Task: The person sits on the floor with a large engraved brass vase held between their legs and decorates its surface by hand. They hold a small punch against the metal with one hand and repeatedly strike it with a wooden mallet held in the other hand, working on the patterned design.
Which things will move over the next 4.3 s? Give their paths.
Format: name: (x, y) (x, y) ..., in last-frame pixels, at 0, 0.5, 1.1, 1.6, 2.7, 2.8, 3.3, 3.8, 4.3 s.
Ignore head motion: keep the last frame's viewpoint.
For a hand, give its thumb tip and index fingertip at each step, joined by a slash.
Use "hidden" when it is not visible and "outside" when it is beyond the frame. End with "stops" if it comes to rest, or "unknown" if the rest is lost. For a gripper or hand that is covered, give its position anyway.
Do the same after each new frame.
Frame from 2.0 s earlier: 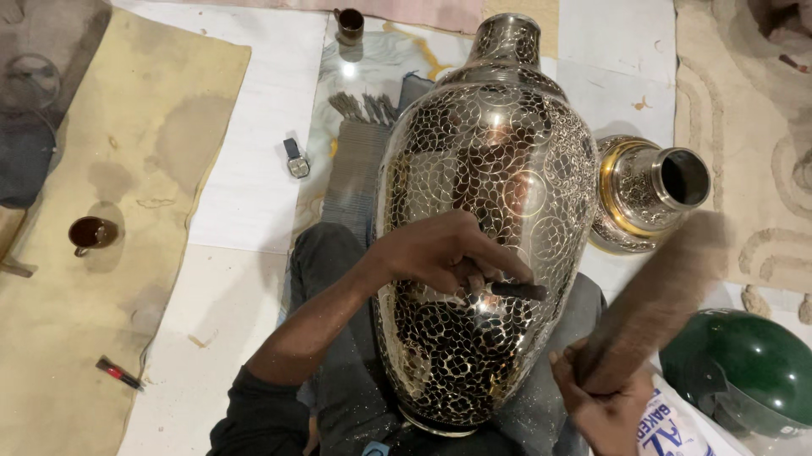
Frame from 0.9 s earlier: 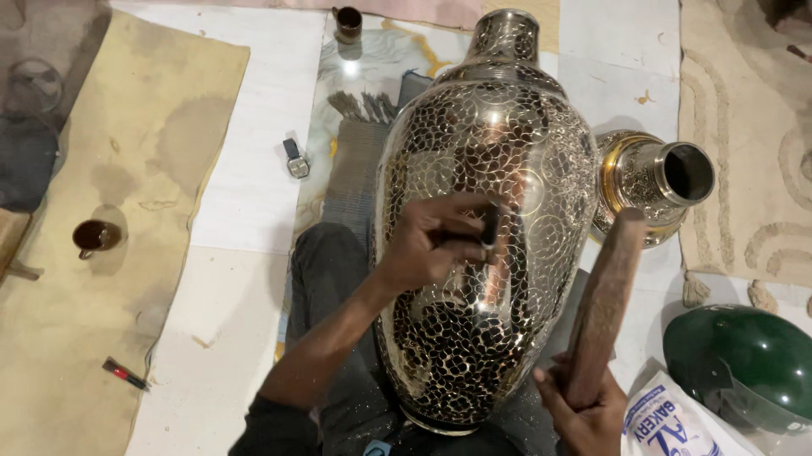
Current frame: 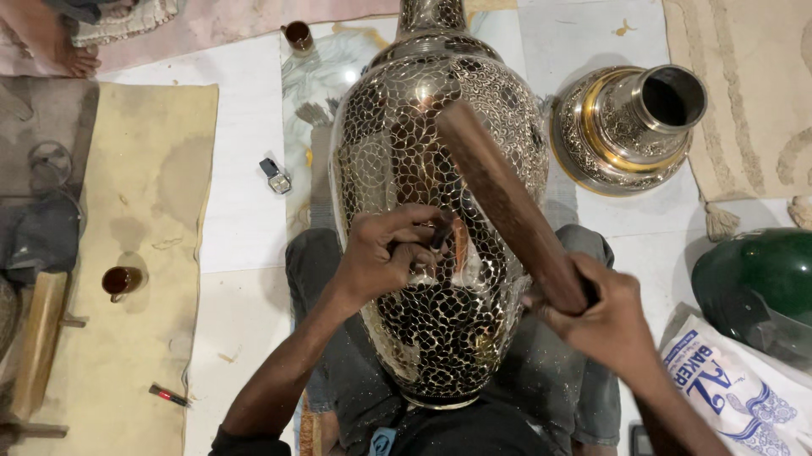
long wooden mallet: (511, 206) (451, 202) (442, 155) (447, 159) (451, 185) (472, 150) (509, 135) (485, 178) (495, 176)
small dark metal punch: (440, 236) (431, 234) (436, 228) (438, 226) (445, 232) (449, 228) (456, 226) (464, 229) (467, 231)
left hand: (409, 242)/(445, 213) (400, 242)/(432, 235) (403, 243)/(439, 214) (404, 243)/(435, 211) (408, 253)/(446, 225) (404, 254)/(447, 221) (406, 246)/(459, 214) (413, 241)/(465, 217) (427, 242)/(472, 220)
right hand: (529, 306)/(541, 267) (573, 256)/(557, 247) (539, 251)/(537, 223) (538, 257)/(539, 226) (540, 274)/(541, 233) (543, 256)/(550, 228) (548, 250)/(556, 215) (556, 271)/(571, 253) (557, 268)/(573, 250)

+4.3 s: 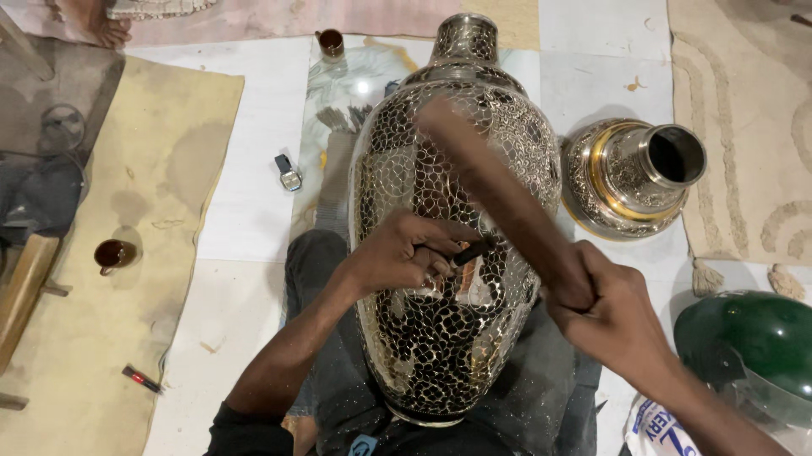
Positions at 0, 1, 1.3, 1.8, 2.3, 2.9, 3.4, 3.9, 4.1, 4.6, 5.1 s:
long wooden mallet: (505, 203) (499, 219) (498, 220) (548, 194) (630, 130) (473, 200) (496, 195) (514, 188) (542, 184) (503, 207) (531, 171)
small dark metal punch: (471, 252) (471, 254) (470, 255) (464, 244) (455, 238) (455, 242) (460, 243) (464, 244) (467, 246) (466, 250) (462, 239)
left hand: (430, 257)/(477, 241) (431, 257)/(478, 244) (430, 256)/(478, 239) (427, 255)/(464, 235) (421, 245)/(449, 244) (418, 252)/(454, 239) (424, 257)/(452, 243) (433, 259)/(450, 255) (429, 262)/(456, 256) (435, 256)/(464, 243) (421, 262)/(455, 240)
right hand: (554, 299)/(572, 284) (552, 318)/(563, 299) (555, 314)/(560, 293) (539, 307)/(548, 288) (549, 260)/(561, 244) (538, 297)/(538, 262) (553, 297)/(573, 273) (545, 287)/(574, 270) (550, 284)/(560, 260) (549, 303)/(565, 286) (554, 280)/(556, 257)

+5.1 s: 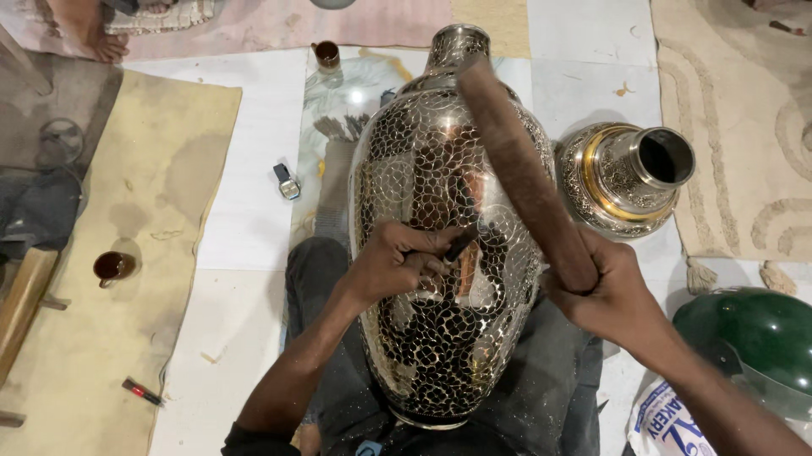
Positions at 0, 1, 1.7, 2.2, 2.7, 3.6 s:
long wooden mallet: (527, 175) (540, 262) (466, 203) (482, 170) (475, 196) (453, 198)
small dark metal punch: (461, 243) (428, 228) (443, 237) (449, 235) (445, 230) (444, 236)
left hand: (421, 267)/(454, 243) (410, 250)/(432, 233) (415, 247)/(444, 244) (415, 249)/(447, 236) (422, 236)/(448, 224) (414, 241)/(442, 240)
right hand: (552, 281)/(554, 258) (517, 344)/(529, 326) (551, 291)/(548, 261) (544, 273)/(551, 258) (539, 279)/(531, 249) (557, 274)/(541, 248)

